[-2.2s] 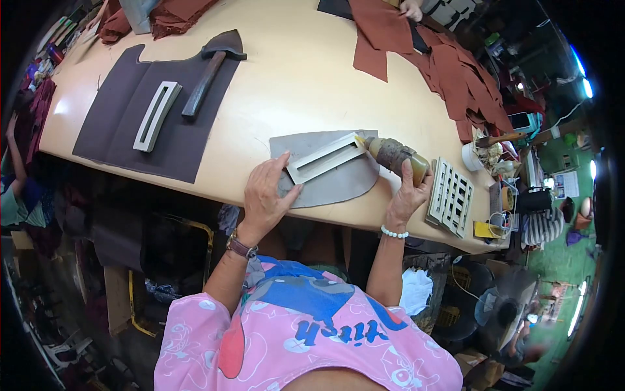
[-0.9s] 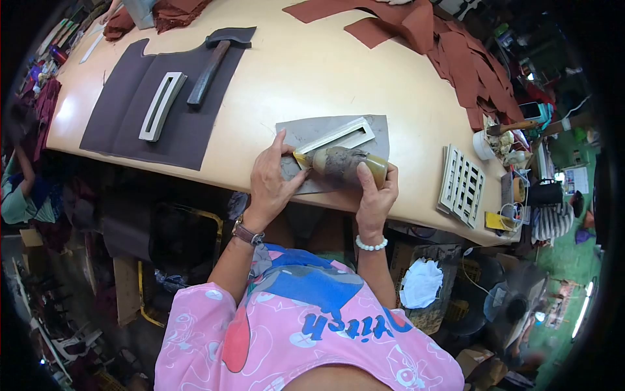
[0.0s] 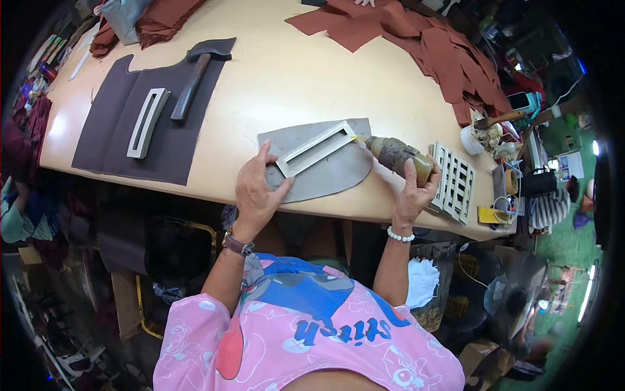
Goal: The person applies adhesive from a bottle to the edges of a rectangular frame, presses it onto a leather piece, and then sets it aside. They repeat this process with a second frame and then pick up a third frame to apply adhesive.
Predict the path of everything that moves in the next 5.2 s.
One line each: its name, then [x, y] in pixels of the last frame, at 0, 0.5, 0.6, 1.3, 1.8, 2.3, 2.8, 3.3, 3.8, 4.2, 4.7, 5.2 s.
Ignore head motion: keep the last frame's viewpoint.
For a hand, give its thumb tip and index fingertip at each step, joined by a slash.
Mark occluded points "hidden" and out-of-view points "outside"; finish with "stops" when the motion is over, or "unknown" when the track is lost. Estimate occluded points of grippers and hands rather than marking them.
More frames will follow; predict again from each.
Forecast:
glue bottle wrapped in tape: [398, 157] [390, 160] [381, 164] [380, 166] [383, 134] [388, 138] [388, 138] [388, 138] [388, 138] [388, 136] [402, 134] [388, 137]
cream rectangular slotted frame: [315, 149] [315, 149] [315, 149] [315, 149] [315, 149] [316, 150] [349, 148] [464, 160] [456, 160] stops
left hand: [287, 179]/[268, 141] [287, 179]/[269, 141] [287, 179]/[269, 141] [276, 172]/[265, 142] [282, 174]/[270, 143] [281, 175]/[270, 144] [277, 174]/[267, 146] [279, 173]/[269, 145] [277, 175]/[269, 147] [284, 176]/[271, 147] [287, 180]/[270, 143] [287, 180]/[269, 143]
right hand: [409, 160]/[425, 155] [402, 164]/[415, 158] [395, 168]/[407, 161] [403, 180]/[395, 166] [390, 145]/[400, 142] [351, 138]/[353, 136] [403, 136]/[398, 136] [489, 172]/[485, 174] [482, 170]/[483, 171] [388, 148]/[411, 137] [420, 145]/[426, 137] [401, 140]/[412, 134]

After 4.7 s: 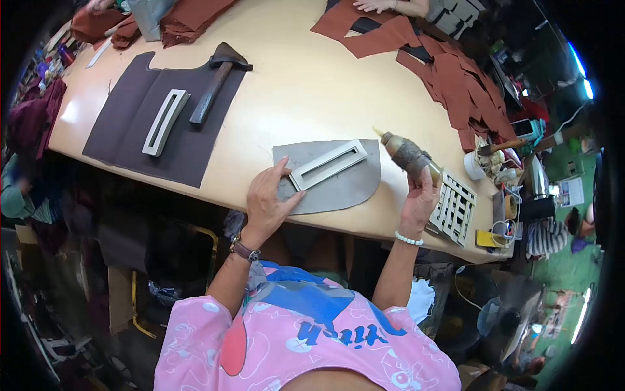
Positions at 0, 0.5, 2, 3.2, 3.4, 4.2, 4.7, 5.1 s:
glue bottle wrapped in tape: [409, 157] [396, 160] [383, 183] [344, 203] [359, 204] [501, 186] [491, 190] [481, 185]
left hand: [298, 193]/[286, 156] [298, 193]/[285, 156] [298, 193]/[282, 153] [289, 184]/[280, 154] stops
right hand: [425, 169]/[431, 162] [408, 163]/[419, 158] [405, 186]/[405, 177] [359, 208]/[371, 196] [387, 205]/[383, 191] [500, 192]/[506, 189] [492, 193]/[500, 187] [488, 194]/[477, 178]

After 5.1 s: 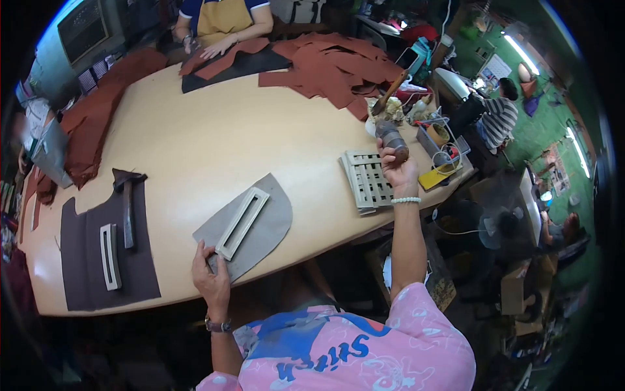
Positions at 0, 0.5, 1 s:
glue bottle wrapped in tape: [392, 140] [286, 205] [297, 208]
right hand: [400, 143]/[382, 138] [292, 222]/[305, 195] [377, 139]/[385, 137]

